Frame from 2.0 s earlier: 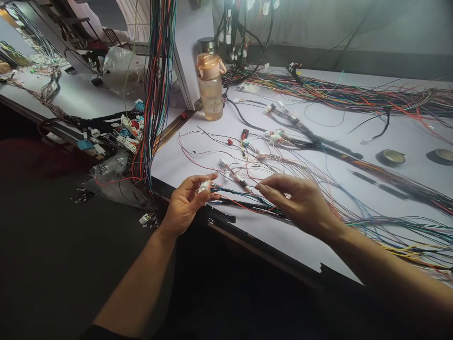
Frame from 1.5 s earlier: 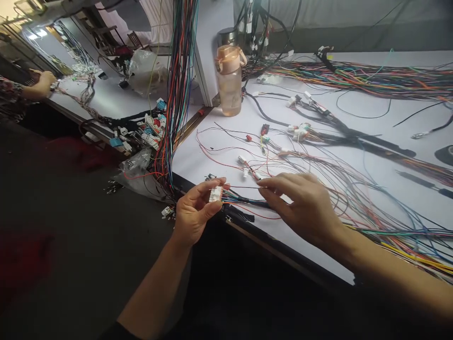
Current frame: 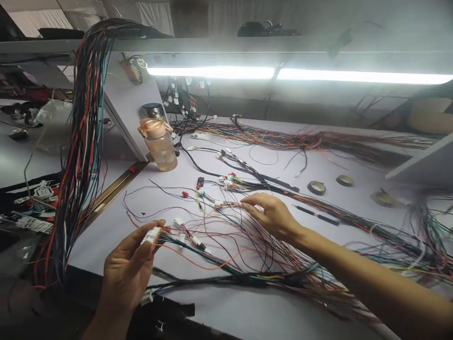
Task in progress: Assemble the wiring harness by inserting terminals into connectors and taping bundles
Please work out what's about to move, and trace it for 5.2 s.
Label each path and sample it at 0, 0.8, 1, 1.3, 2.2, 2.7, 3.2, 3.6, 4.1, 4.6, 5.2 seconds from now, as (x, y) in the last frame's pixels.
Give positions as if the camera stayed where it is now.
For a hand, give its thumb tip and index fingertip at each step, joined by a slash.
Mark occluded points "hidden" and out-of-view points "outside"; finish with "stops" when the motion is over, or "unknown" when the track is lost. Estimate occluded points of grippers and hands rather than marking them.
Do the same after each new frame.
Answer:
wiring harness with white multi-pin connector and loose coloured wires: (151, 237) hidden hidden hidden (173, 209) (170, 212) (138, 264) (127, 300) (124, 318) (123, 324) (124, 326)
black-taped harness branch with white connector: (218, 156) (217, 159) (214, 157) (209, 161) (208, 168) (215, 162) stops
right hand: (244, 205)/(239, 206) (222, 162)/(224, 164) (222, 161)/(222, 164) (220, 164)/(218, 168) (218, 170)/(217, 174) (188, 194)/(186, 191) (169, 256)/(168, 262) (168, 301)/(167, 307) (156, 329)/outside (157, 325)/(156, 336) (157, 330)/(155, 334)

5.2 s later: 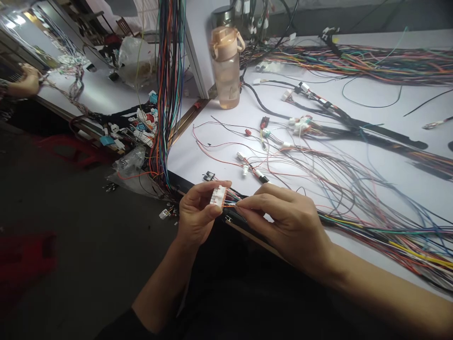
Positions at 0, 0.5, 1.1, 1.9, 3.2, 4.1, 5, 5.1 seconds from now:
wiring harness with white multi-pin connector and loose coloured wires: (219, 196) (218, 196) (218, 195) (219, 196) (219, 196) (223, 199) (226, 203) (227, 201)
left hand: (221, 208)/(217, 185) (220, 210)/(217, 186) (222, 208)/(217, 186) (222, 209)/(219, 187) (221, 206)/(218, 187) (226, 211)/(221, 190) (230, 216)/(223, 194) (231, 216)/(223, 195)
right hand: (243, 207)/(239, 210) (245, 208)/(243, 211) (247, 206)/(246, 217) (241, 204)/(248, 226) (251, 203)/(250, 209) (243, 204)/(241, 211) (241, 210)/(236, 213) (239, 210)/(235, 213)

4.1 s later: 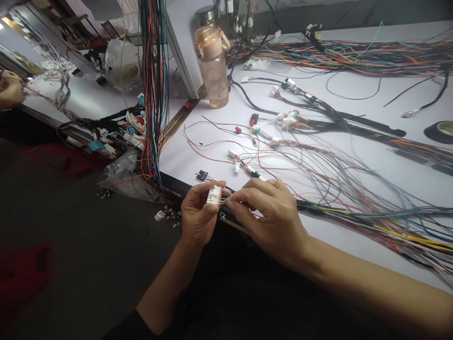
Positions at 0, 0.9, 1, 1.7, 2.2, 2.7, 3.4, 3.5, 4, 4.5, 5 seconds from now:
wiring harness with white multi-pin connector and loose coloured wires: (214, 195) (217, 199) (218, 198) (216, 154) (219, 146) (225, 147) (224, 146) (225, 146) (219, 147) (221, 140) (235, 114)
left hand: (217, 208)/(211, 187) (221, 211)/(213, 191) (222, 212)/(214, 192) (213, 156)/(212, 146) (212, 140)/(220, 142) (215, 142)/(223, 146) (216, 145)/(224, 141) (217, 146)/(224, 141) (215, 149)/(215, 142) (242, 151)/(248, 150) (255, 129)/(256, 141)
right hand: (233, 199)/(231, 206) (232, 205)/(227, 209) (230, 205)/(227, 209) (243, 179)/(248, 186) (237, 165)/(235, 162) (240, 157)/(241, 169) (243, 161)/(243, 172) (243, 161)/(243, 172) (233, 160)/(234, 176) (244, 160)/(247, 174) (285, 98)/(285, 94)

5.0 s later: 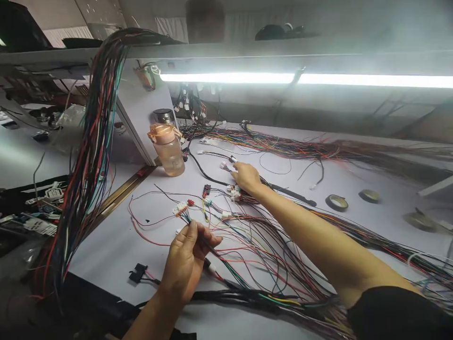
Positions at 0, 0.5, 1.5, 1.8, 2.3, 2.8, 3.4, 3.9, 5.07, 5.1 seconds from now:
wiring harness with white multi-pin connector and loose coloured wires: (180, 207) (187, 206) (209, 196) (209, 197) (208, 197) (206, 196) (207, 195) (206, 195) (212, 195) (212, 195)
black-taped harness branch with white connector: (224, 165) (217, 188) (223, 211) stops
left hand: (200, 222)/(203, 234) (202, 221)/(206, 224) (224, 208)/(220, 215) (224, 208)/(222, 218) (222, 208)/(221, 216) (222, 206)/(219, 214) (221, 207)/(219, 212) (220, 207)/(221, 213) (221, 206)/(226, 216) (221, 206)/(226, 216)
right hand: (234, 174)/(234, 170) (231, 190)/(233, 192) (237, 207)/(239, 211) (237, 207)/(238, 212) (237, 210)/(238, 213) (239, 213)/(241, 213) (238, 214)/(242, 214) (239, 214)/(241, 214) (236, 202)/(239, 204) (236, 202)/(239, 204)

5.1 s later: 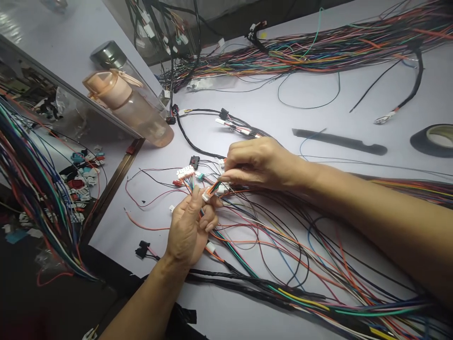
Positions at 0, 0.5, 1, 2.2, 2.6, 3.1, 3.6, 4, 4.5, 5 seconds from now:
wiring harness with white multi-pin connector and loose coloured wires: (185, 172) (191, 170) (191, 171) (192, 170) (193, 170) (193, 170) (178, 176) (175, 191) (200, 196) (191, 198)
black-taped harness branch with white connector: (208, 194) (212, 198) (214, 198) (212, 199) (212, 199) (212, 200) (210, 190) (201, 149) stops
left hand: (199, 186)/(214, 196) (202, 187)/(223, 199) (206, 189)/(222, 203) (204, 187)/(224, 202) (204, 188)/(220, 205) (203, 186)/(223, 202) (193, 190)/(217, 196) (194, 214)/(225, 229) (199, 207)/(198, 189) (190, 198)/(193, 190)
right hand: (221, 178)/(230, 177) (220, 178)/(229, 178) (223, 182)/(224, 180) (227, 176)/(221, 179) (228, 188)/(221, 180) (226, 190)/(222, 180) (224, 180)/(221, 179) (210, 188)/(192, 170) (208, 199)/(196, 201) (205, 204)/(195, 199)

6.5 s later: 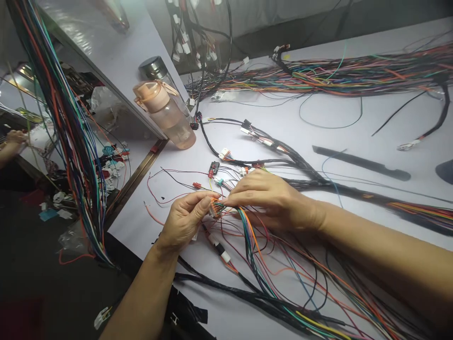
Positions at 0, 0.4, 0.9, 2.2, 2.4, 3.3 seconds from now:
wiring harness with white multi-pin connector and loose coloured wires: (215, 206) (213, 209) (212, 201) (217, 198) (217, 197) (207, 200)
black-taped harness branch with white connector: (225, 154) (225, 154) (221, 153) (222, 189) (222, 189) (222, 147)
left hand: (210, 199)/(217, 196) (208, 202)/(215, 198) (209, 200)/(217, 198) (214, 198)/(220, 195) (213, 197)/(219, 194) (203, 204)/(207, 194)
right hand: (240, 208)/(226, 204) (254, 159)/(249, 158) (234, 157)/(240, 165) (235, 182)/(240, 187) (235, 182)/(239, 186) (235, 154)/(235, 153)

